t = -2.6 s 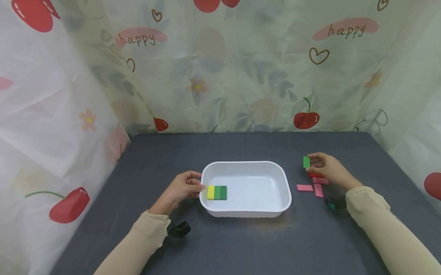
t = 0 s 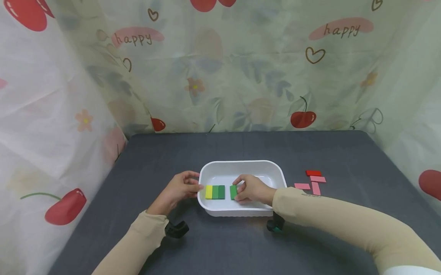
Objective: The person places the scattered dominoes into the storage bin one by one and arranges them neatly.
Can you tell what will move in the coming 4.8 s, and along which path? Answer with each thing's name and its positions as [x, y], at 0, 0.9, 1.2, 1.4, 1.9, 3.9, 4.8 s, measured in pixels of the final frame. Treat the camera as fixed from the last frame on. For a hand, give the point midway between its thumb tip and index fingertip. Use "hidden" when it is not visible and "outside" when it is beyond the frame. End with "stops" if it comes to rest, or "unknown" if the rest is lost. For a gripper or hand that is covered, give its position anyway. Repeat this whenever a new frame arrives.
right hand: [235, 191] [232, 191] [232, 191] [232, 191] [232, 190] [231, 191] [295, 146]

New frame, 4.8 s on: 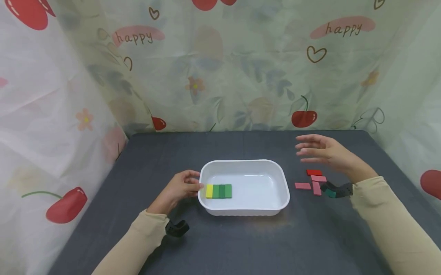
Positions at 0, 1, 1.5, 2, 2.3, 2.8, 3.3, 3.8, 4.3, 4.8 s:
red domino: [314, 172] [313, 172] [313, 171] [312, 166] [313, 168] [311, 167] [311, 155] [289, 141] [260, 168] [246, 187]
right hand: [296, 146] [308, 169] [308, 170] [308, 165] [309, 164] [308, 165] [307, 155] [288, 140] [260, 166] [246, 184]

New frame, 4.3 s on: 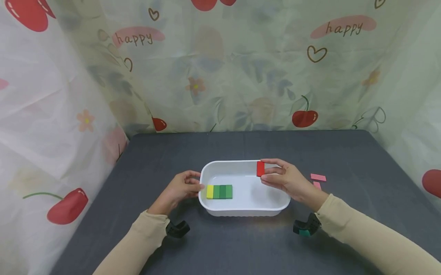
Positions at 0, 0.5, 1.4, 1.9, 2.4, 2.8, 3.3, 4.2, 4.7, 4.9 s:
red domino: [260, 169] [247, 187] [246, 191] [245, 191] [243, 192] [239, 191] stops
right hand: [261, 166] [247, 185] [246, 189] [246, 188] [246, 190] [240, 189] [239, 190] [241, 180] [284, 149] [302, 149]

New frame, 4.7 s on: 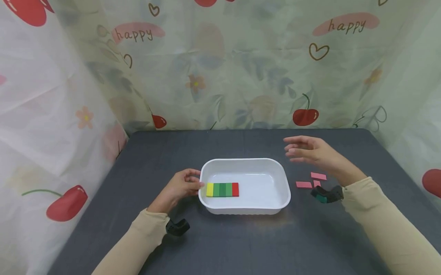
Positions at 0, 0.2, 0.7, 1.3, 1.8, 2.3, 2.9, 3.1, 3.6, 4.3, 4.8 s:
pink domino: [318, 176] [318, 176] [318, 176] [318, 176] [316, 171] [316, 171] [313, 162] [305, 155] [279, 155] [253, 179] [246, 187]
right hand: [285, 147] [303, 148] [315, 165] [314, 173] [311, 170] [312, 170] [308, 162] [301, 155] [277, 155] [252, 178] [246, 185]

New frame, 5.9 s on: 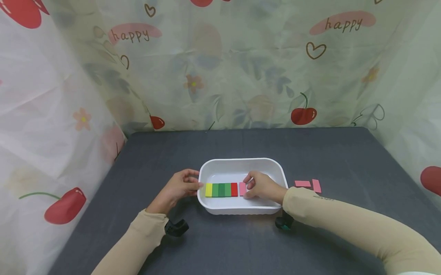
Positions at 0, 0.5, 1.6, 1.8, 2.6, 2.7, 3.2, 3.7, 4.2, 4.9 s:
pink domino: [316, 186] [316, 186] [316, 186] [316, 186] [316, 186] [316, 186] [316, 186] [316, 185] [317, 185] [295, 157]
right hand: [243, 187] [244, 187] [243, 187] [243, 187] [252, 167] [262, 159] [307, 160] [312, 182] [312, 184] [291, 157]

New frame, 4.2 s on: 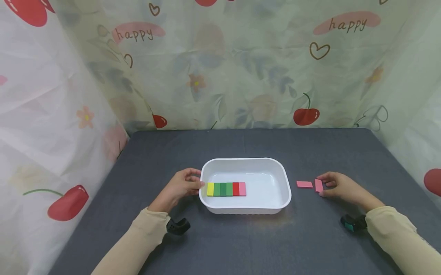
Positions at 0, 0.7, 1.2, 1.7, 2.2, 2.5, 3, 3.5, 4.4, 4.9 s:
pink domino: [319, 186] [297, 157] [265, 166] [253, 180] [252, 186] stops
right hand: [314, 185] [293, 157] [263, 165] [251, 178] [250, 184] stops

